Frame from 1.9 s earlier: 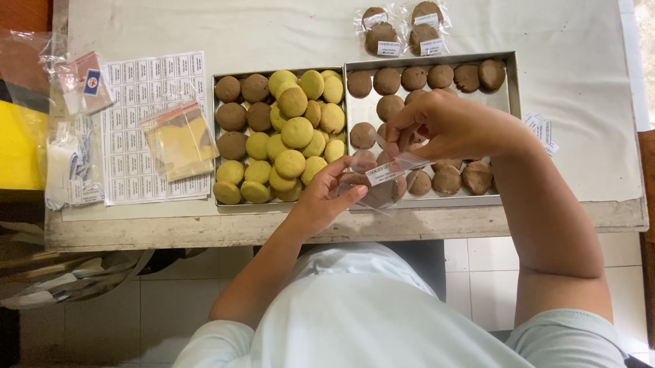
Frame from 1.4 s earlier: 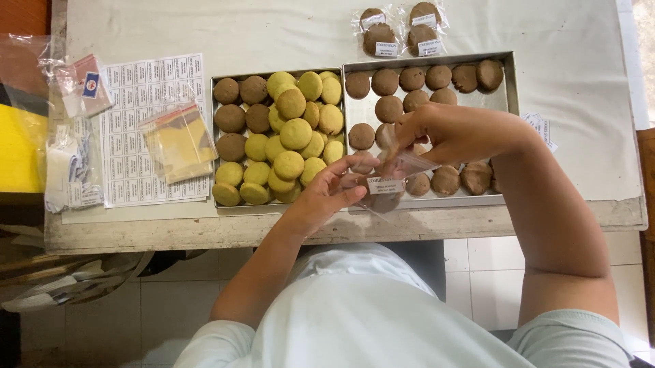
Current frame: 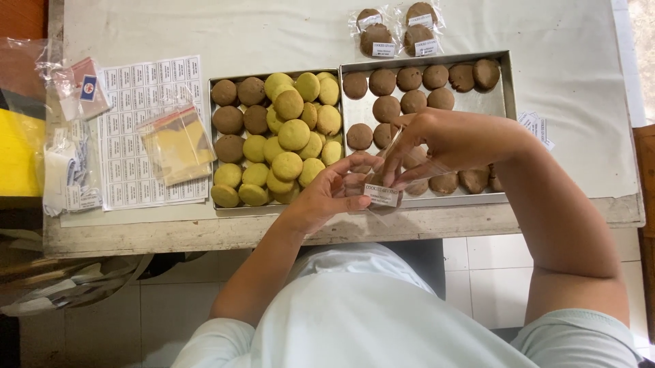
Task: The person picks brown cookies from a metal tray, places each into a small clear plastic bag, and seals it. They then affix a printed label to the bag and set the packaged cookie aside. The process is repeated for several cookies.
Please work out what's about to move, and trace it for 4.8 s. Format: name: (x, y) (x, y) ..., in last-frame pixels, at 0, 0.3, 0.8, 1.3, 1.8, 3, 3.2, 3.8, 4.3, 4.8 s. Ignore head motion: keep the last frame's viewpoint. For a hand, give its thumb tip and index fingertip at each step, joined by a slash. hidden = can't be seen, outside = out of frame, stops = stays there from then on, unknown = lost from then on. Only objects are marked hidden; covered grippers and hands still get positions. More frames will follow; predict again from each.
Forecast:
brown cookie in clear bag: (383, 188) (381, 186) (381, 178) (379, 176) (380, 175) (367, 159) (368, 159) (371, 160) stops
left hand: (372, 208)/(379, 162) (372, 200)/(378, 155) (364, 195)/(375, 155) (364, 198)/(374, 155) (370, 196)/(379, 155) (345, 153)/(351, 145) (343, 155)/(349, 144) (351, 158)/(356, 147) (354, 158)/(354, 139) (350, 155)/(355, 148)
right hand: (394, 190)/(380, 187) (406, 166)/(383, 178) (417, 167)/(388, 176) (414, 165)/(374, 193) (414, 163)/(377, 201) (391, 142)/(383, 145) (390, 142)/(385, 141) (403, 154)/(394, 153) (391, 153)/(402, 139) (397, 146)/(400, 140)

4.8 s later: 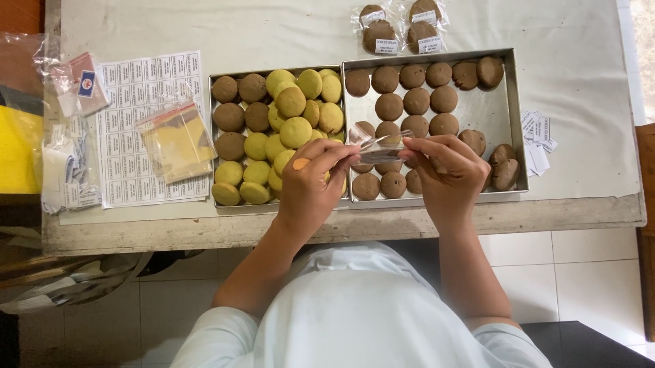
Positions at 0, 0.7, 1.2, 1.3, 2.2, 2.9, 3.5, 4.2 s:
brown cookie in clear bag: (379, 155) (385, 161) (380, 153) (378, 152) (432, 35) (427, 39) stops
small white printed label: hidden (391, 173) (385, 167) (383, 165) (431, 45) (430, 48) (430, 42) (430, 42)
left hand: (355, 154)/(360, 147) (358, 150)/(366, 151) (367, 164)/(362, 131) (366, 162)/(362, 129) (350, 160)/(345, 129) (314, 163)/(320, 145) (203, 151)/(183, 136) (170, 157)/(139, 150)
right hand: (403, 145)/(406, 139) (408, 141)/(405, 141) (423, 121)/(408, 126) (430, 124)/(412, 116) (437, 43)/(450, 15) (433, 50)/(447, 24) (426, 121)/(441, 94) (439, 145)/(454, 124)

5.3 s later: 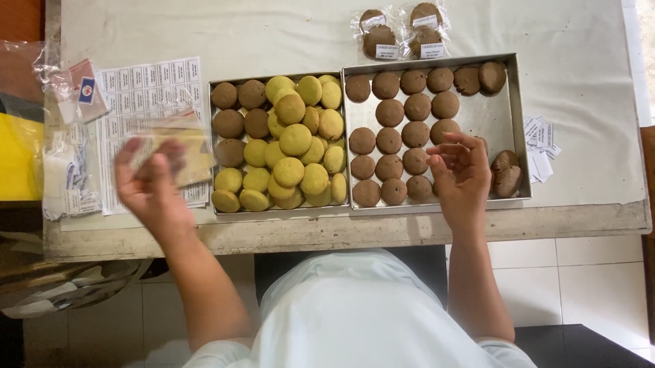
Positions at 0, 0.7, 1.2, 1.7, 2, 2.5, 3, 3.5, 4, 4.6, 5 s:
small clear plastic bag: (164, 151) (357, 172) (365, 170) (360, 165) (367, 167) (362, 168) (361, 166) (360, 162) (360, 162) (365, 174) (366, 182)
round brown cookie: (492, 77) (492, 77) (492, 77) (492, 77) (492, 77) (492, 77) (496, 73) (498, 70) (452, 100) (367, 168) (366, 170)
left hand: (161, 154)/(141, 140) (333, 185)/(336, 171) (357, 166)/(350, 140) (352, 168)/(335, 167) (350, 169)/(371, 165) (346, 165)/(359, 146) (339, 170)/(354, 150) (338, 170)/(351, 147) (342, 169)/(358, 145) (354, 179)/(372, 153) (363, 189)/(346, 112)
right hand: (432, 155)/(446, 140) (372, 171)/(377, 159) (370, 167)/(394, 144) (366, 169)/(372, 172) (370, 166)/(370, 169) (356, 184)/(360, 180) (463, 98)/(477, 65) (503, 87)/(502, 73) (472, 102)/(472, 91) (378, 169)/(373, 161) (372, 170)/(369, 165)

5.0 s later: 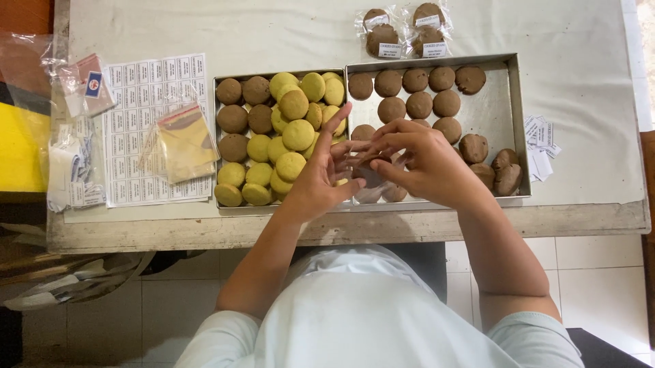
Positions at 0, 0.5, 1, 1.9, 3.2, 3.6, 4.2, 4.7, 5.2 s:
small clear plastic bag: (368, 174) (369, 168) (369, 171) (371, 191) (362, 162) (354, 162) (363, 168) (372, 153) (384, 127)
round brown cookie: (368, 163) (370, 161) (368, 176) (363, 202) (356, 170) (349, 170) (359, 176) (362, 157) (376, 123)
small white printed label: hidden hidden hidden hidden hidden (544, 135) (528, 113) (442, 64) (411, 86)
left hand: (365, 184)/(349, 108) (364, 160)/(367, 147) (364, 159)/(368, 138) (367, 179)/(376, 139) (356, 174)/(370, 153) (349, 175)/(363, 153) (360, 183)/(371, 159) (364, 162)/(380, 143) (377, 137)/(396, 119)
right hand: (374, 164)/(371, 159) (377, 153)/(375, 140) (376, 159)/(378, 151) (388, 188)/(361, 139) (528, 85)/(540, 71) (538, 141)/(555, 134) (523, 124)/(533, 116) (441, 69)/(453, 56) (422, 93)/(434, 79)

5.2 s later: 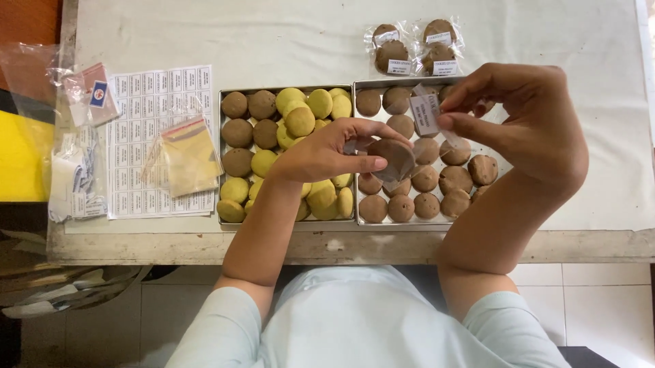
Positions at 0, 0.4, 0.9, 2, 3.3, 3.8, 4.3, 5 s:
small clear plastic bag: (395, 154) (396, 145) (401, 146) (404, 149) (404, 147) (409, 150) (410, 150) (411, 98)
round brown cookie: (390, 159) (388, 150) (396, 152) (398, 154) (401, 149) (406, 150) (407, 151) (413, 102)
small white printed label: (425, 113) (410, 137) (407, 144) (404, 146) (397, 151) (397, 161) (394, 167) (409, 123)
left hand: (388, 165)/(408, 146) (386, 156)/(407, 134) (394, 157)/(414, 136) (387, 154)/(414, 130) (389, 147)/(421, 122) (395, 151)/(424, 126) (397, 151)/(426, 129) (401, 105)/(418, 77)
right hand: (436, 121)/(449, 108) (431, 140)/(439, 128) (423, 152)/(424, 133) (485, 114)/(423, 129) (458, 109)/(412, 135) (473, 122)/(406, 147) (475, 136)/(404, 148) (453, 103)/(451, 75)

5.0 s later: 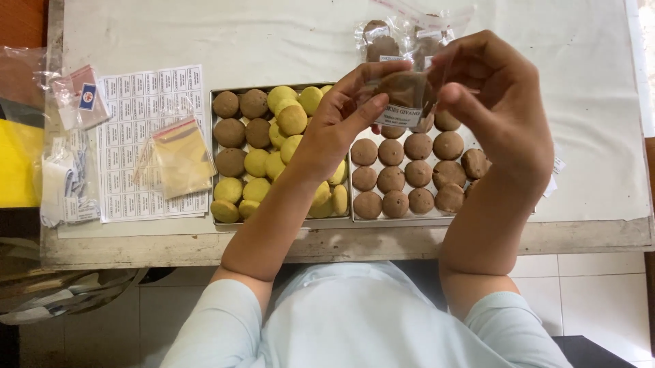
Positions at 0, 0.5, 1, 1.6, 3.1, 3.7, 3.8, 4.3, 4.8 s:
small clear plastic bag: (399, 90) (392, 88) (393, 86) (389, 85) (397, 97) (427, 42) (409, 46) (388, 55) (385, 58)
round brown cookie: (401, 94) (392, 97) (397, 93) (391, 93) (397, 93) (427, 41) (410, 45) (388, 55) (385, 59)
small white printed label: (398, 116) (390, 112) (397, 111) hidden (397, 112) (426, 51) (408, 56) (389, 65) (387, 67)
left hand: (389, 98)/(406, 68) (351, 75)/(374, 67) (354, 78)/(359, 73) (362, 88)/(359, 65) (374, 102)/(359, 61) (339, 142)/(343, 124) (343, 157)/(350, 143) (341, 210)/(351, 205) (197, 156)/(162, 143)
right hand: (441, 95)/(439, 65) (419, 71)/(425, 72) (427, 55)/(459, 43) (403, 89)/(421, 61) (414, 57)/(432, 69) (431, 39)/(444, 27) (412, 42)/(421, 30) (391, 58)/(410, 36) (410, 101)/(419, 90)

